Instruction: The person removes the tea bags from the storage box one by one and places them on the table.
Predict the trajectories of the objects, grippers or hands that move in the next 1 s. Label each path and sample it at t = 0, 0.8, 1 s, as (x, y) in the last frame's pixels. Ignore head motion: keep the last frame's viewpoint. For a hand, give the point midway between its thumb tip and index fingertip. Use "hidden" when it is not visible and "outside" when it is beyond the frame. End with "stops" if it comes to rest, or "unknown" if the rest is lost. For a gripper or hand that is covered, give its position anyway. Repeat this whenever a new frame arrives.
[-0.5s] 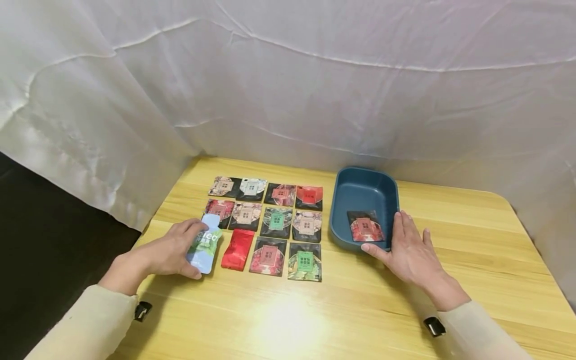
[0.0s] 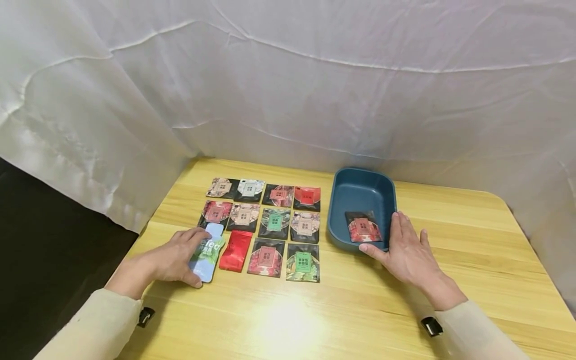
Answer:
left hand: (210, 260) (246, 214) (297, 205)

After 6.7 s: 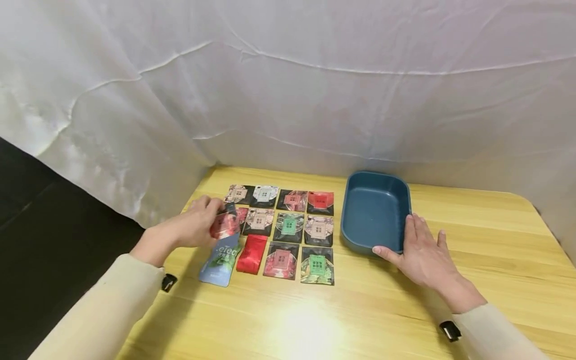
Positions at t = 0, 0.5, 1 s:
red and black tea bag: (225, 222) (197, 244) (200, 246)
left hand: (222, 227) (194, 240) (197, 241)

